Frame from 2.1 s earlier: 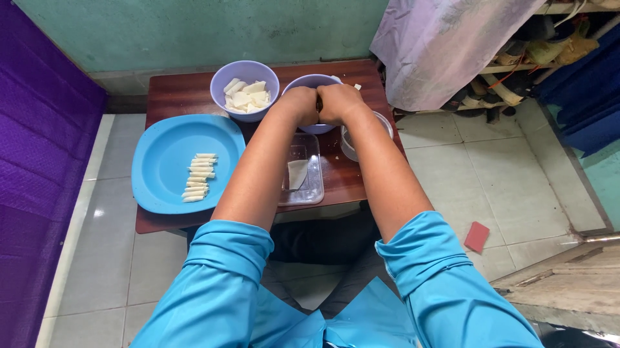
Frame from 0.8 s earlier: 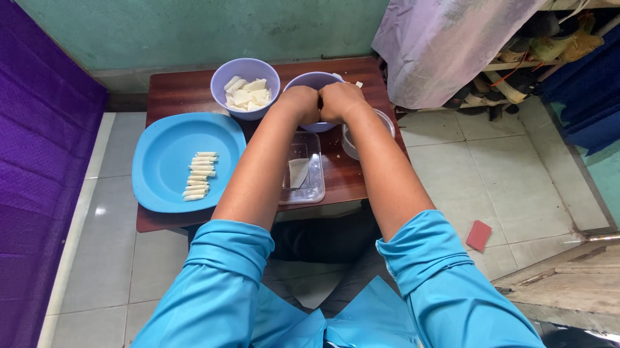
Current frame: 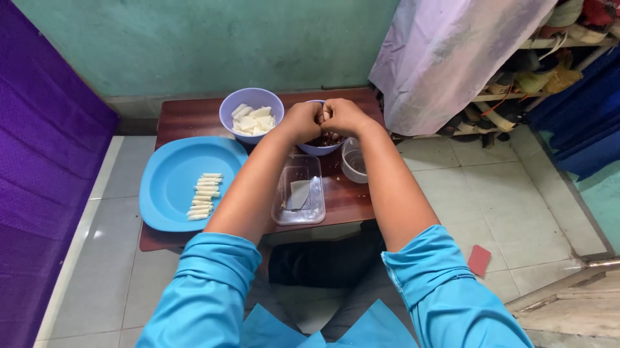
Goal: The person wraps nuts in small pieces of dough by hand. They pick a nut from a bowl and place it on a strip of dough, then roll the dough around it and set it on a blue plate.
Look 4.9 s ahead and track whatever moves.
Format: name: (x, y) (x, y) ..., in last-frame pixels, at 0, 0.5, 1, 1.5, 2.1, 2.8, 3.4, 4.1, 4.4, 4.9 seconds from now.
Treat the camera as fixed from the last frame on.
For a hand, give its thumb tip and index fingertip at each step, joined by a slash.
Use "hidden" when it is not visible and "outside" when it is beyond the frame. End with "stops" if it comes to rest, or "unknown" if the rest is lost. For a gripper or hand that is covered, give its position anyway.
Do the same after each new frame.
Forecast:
left hand: (321, 128)/(320, 124) (314, 152)/(312, 140) (311, 136)/(312, 136) (306, 140)/(307, 136) (306, 138)/(311, 136) (316, 134)/(317, 111) (306, 155)/(305, 135) (301, 182)/(300, 167) (303, 182)/(300, 172) (307, 185)/(302, 181)
right hand: (316, 130)/(327, 125) (323, 147)/(319, 128) (326, 132)/(325, 133) (328, 141)/(323, 134) (327, 136)/(317, 137) (317, 129)/(311, 118) (314, 136)/(311, 128) (301, 182)/(304, 165) stops

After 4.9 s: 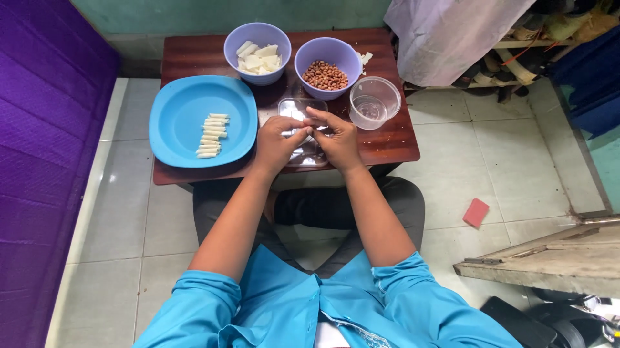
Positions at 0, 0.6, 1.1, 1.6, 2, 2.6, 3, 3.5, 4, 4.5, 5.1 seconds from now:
right hand: (305, 128)/(305, 108) (311, 132)/(313, 110) (311, 131)/(313, 115) (310, 130)/(311, 119) (310, 132)/(311, 126) (306, 131)/(307, 122) (310, 129)/(313, 121) (309, 129)/(310, 124) (312, 129)/(312, 128) (312, 130)/(313, 131) (309, 131)/(314, 122)

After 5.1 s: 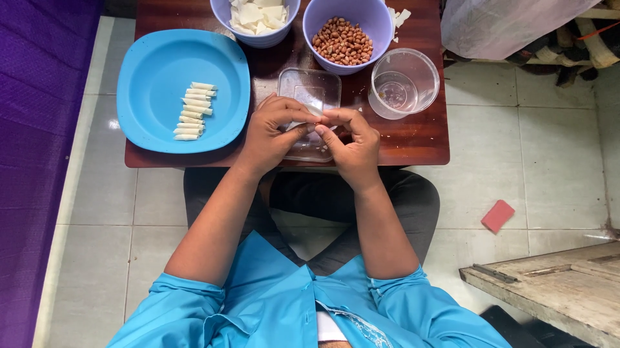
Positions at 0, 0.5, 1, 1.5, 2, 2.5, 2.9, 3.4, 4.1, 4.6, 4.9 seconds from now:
white dough strip: (310, 113) (309, 116) (311, 133) (308, 133) (306, 131) (311, 136) stops
left hand: (318, 127)/(316, 121) (306, 117)/(305, 93) (311, 121)/(313, 114) (316, 119)/(317, 116) (311, 118)/(311, 112) (314, 126)/(314, 114) (314, 128)/(312, 117) (311, 128)/(312, 120) (315, 130)/(312, 118) (314, 128)/(310, 123) (314, 130)/(309, 124)
right hand: (316, 126)/(323, 114) (324, 118)/(332, 115) (317, 124)/(326, 117) (316, 124)/(320, 121) (311, 127)/(316, 127) (314, 124)/(317, 126) (315, 125)/(320, 116) (314, 128)/(316, 121) stops

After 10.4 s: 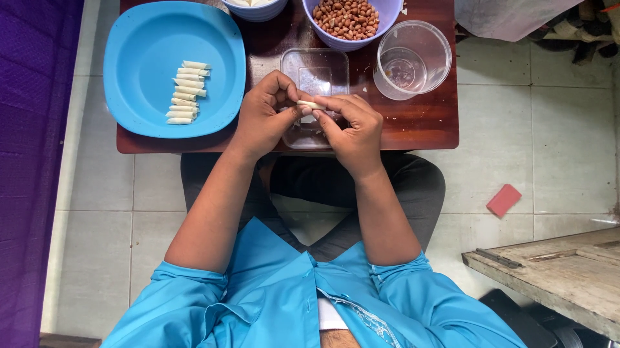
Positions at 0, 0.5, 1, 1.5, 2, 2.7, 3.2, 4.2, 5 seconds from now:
right hand: (312, 109)/(313, 101) (317, 105)/(319, 105) (316, 107)/(315, 99) (318, 106)/(315, 107) (314, 107)/(315, 100) (310, 108)/(313, 109) (311, 112)/(315, 106) (319, 110)/(332, 118) (311, 120)/(325, 129)

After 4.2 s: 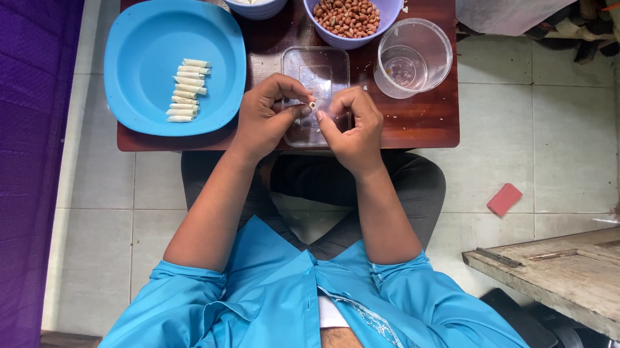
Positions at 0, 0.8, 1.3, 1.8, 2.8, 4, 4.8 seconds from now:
white dough strip: (312, 105) (310, 107) (310, 107) (310, 105) (309, 105) (191, 93) (191, 55)
left hand: (313, 109)/(308, 95) (312, 108)/(302, 106) (311, 108)/(297, 109) (312, 107)/(296, 104) (308, 109)/(309, 85) (200, 96)/(190, 85) (180, 52)/(193, 53)
right hand: (319, 108)/(332, 115) (311, 118)/(325, 127) (312, 119)/(326, 126) (313, 123)/(324, 112) (311, 115)/(311, 102) (198, 97)/(193, 85) (202, 53)/(195, 50)

